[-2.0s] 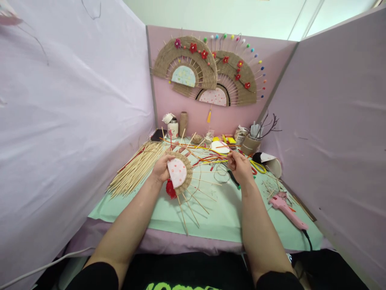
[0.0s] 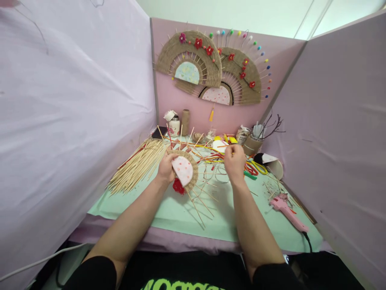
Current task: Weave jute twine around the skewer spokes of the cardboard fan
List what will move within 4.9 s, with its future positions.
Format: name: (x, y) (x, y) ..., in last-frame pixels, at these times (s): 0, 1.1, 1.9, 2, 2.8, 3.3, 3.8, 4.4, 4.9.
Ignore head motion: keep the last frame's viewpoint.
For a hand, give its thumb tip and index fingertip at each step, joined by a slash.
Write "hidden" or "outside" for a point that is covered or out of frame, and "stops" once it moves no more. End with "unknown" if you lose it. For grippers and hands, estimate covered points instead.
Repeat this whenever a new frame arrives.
cardboard fan with skewer spokes and red tassel: (185, 169) (192, 168) (193, 162) (189, 160) (187, 158) (185, 154) (178, 149) stops
jute twine strand: (224, 158) (212, 164) (217, 164) (220, 163) (234, 159) (217, 168) (226, 161) (231, 158) (226, 161)
left hand: (180, 155)/(177, 138) (185, 158)/(190, 157) (191, 161)/(193, 157) (187, 159)/(189, 155) (186, 157)/(187, 155) (182, 153)/(183, 150) (176, 149)/(177, 146) (178, 150)/(179, 147) (175, 148)/(176, 144)
right hand: (230, 147)/(226, 151) (211, 159)/(206, 155) (218, 157)/(214, 158) (222, 156)/(219, 158) (237, 152)/(236, 153) (217, 167)/(215, 165) (229, 156)/(228, 157) (235, 152)/(233, 153) (230, 155)/(225, 155)

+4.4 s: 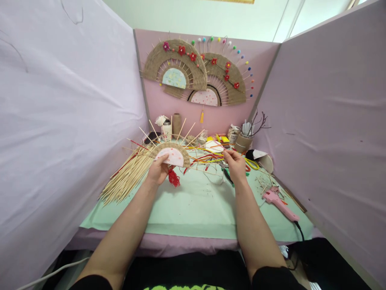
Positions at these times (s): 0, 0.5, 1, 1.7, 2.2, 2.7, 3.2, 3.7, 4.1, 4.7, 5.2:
cardboard fan with skewer spokes and red tassel: (171, 154) (170, 152) (167, 151) (164, 150) (166, 150) (173, 156) (167, 153) (167, 154) (166, 153) (178, 161) (172, 153)
jute twine strand: (221, 158) (217, 161) (202, 167) (213, 162) (196, 174) (207, 165) (214, 161) (214, 161) (215, 161) (204, 167) (198, 171)
left hand: (169, 154)/(170, 151) (166, 153)/(167, 149) (164, 152)/(164, 148) (161, 151)/(161, 148) (162, 151)/(163, 147) (170, 155)/(170, 153) (164, 153)/(164, 151) (164, 153)/(164, 151) (162, 153)/(163, 150) (175, 159)/(176, 157) (167, 154)/(169, 150)
right hand: (224, 152)/(223, 153) (219, 154)/(215, 156) (203, 166)/(198, 164) (214, 157)/(214, 158) (195, 174)/(195, 175) (206, 159)/(209, 165) (214, 155)/(217, 162) (216, 156)/(218, 161) (217, 156)/(219, 161) (201, 161)/(205, 169) (197, 168)/(197, 174)

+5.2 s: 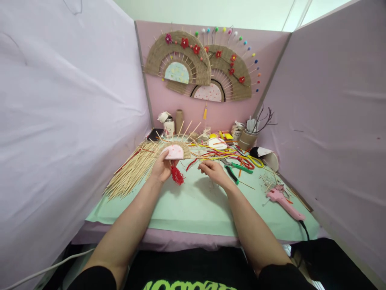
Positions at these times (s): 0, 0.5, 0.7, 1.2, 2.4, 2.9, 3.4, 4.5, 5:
cardboard fan with skewer spokes and red tassel: (174, 150) (173, 150) (174, 151) (175, 152) (180, 158) (171, 157) (174, 164) stops
jute twine strand: (200, 168) (202, 159) (202, 161) (200, 161) (209, 167) (216, 165) (214, 165) (210, 166) (206, 167)
left hand: (170, 150)/(171, 147) (167, 151)/(168, 148) (171, 151)/(172, 148) (172, 152)/(173, 149) (175, 156)/(177, 152) (168, 154)/(168, 153) (170, 159)/(172, 158) (174, 153)/(174, 153) (173, 152)/(171, 155)
right hand: (200, 165)/(200, 171) (205, 157)/(204, 157) (203, 157)/(203, 158) (202, 159)/(201, 159) (208, 160)/(210, 164) (221, 156)/(221, 162) (214, 160)/(218, 164) (209, 158)/(213, 163) (206, 165)/(207, 168)

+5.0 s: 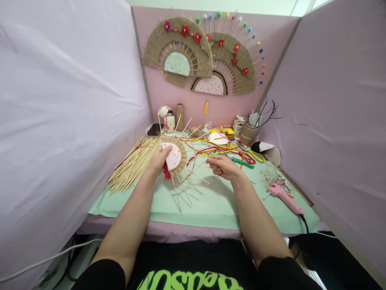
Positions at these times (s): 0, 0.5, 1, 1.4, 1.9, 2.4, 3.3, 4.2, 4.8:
cardboard fan with skewer spokes and red tassel: (175, 157) (175, 158) (174, 158) (181, 164) (178, 166) (176, 166) (182, 175) (178, 172) (181, 176)
jute twine strand: (207, 162) (210, 161) (212, 160) (205, 158) (208, 161) (222, 158) (206, 162) (215, 161) (223, 157)
left hand: (173, 146)/(172, 149) (173, 149)/(172, 151) (172, 150)/(174, 151) (180, 155)/(182, 158) (179, 155)/(178, 157) (177, 157)/(177, 158) (187, 167)/(185, 168) (185, 163)/(183, 165) (188, 168)/(186, 170)
right hand: (207, 159)/(208, 163) (211, 160)/(212, 162) (213, 157)/(214, 159) (205, 156)/(207, 158) (208, 160)/(210, 160) (224, 153)/(226, 152) (206, 160)/(207, 161) (216, 158)/(220, 161) (225, 156)/(225, 151)

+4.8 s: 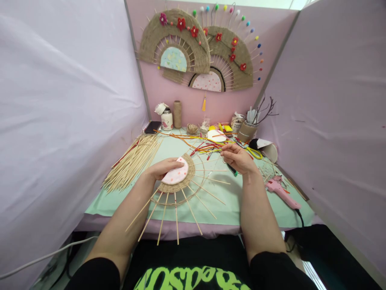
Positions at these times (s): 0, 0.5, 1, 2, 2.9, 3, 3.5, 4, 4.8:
cardboard fan with skewer spokes and red tassel: (179, 174) (182, 175) (185, 179) (187, 183) (189, 185) (189, 185) (193, 188) stops
jute twine strand: (221, 154) (219, 153) (209, 152) (224, 147) (214, 150) (212, 152) (205, 155) stops
left hand: (186, 166)/(184, 168) (188, 164)/(186, 167) (191, 170)/(189, 170) (193, 175)/(192, 174) (195, 177)/(195, 176) (196, 177)/(195, 176) (199, 181)/(200, 179) (208, 164)/(207, 168) (202, 157)/(211, 163)
right hand: (223, 153)/(223, 149) (219, 151)/(224, 149) (206, 153)/(211, 151) (225, 143)/(223, 144) (214, 144)/(215, 154) (211, 146)/(212, 154) (203, 152)/(206, 158) stops

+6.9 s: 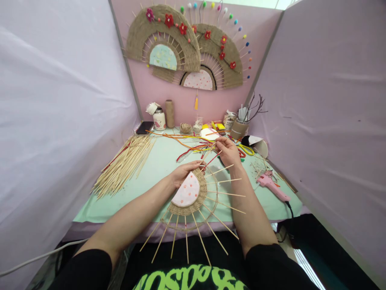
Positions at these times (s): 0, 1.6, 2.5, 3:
cardboard fan with skewer spokes and red tassel: (189, 193) (176, 188) (164, 188) (162, 188)
jute twine strand: (215, 146) (201, 159) (231, 78) hidden
left hand: (201, 165)/(204, 164) (186, 154)/(186, 155) (168, 154)/(166, 157) (167, 155)/(166, 158)
right hand: (216, 142)/(217, 140) (202, 164)/(198, 161) (242, 37)/(238, 35) unknown

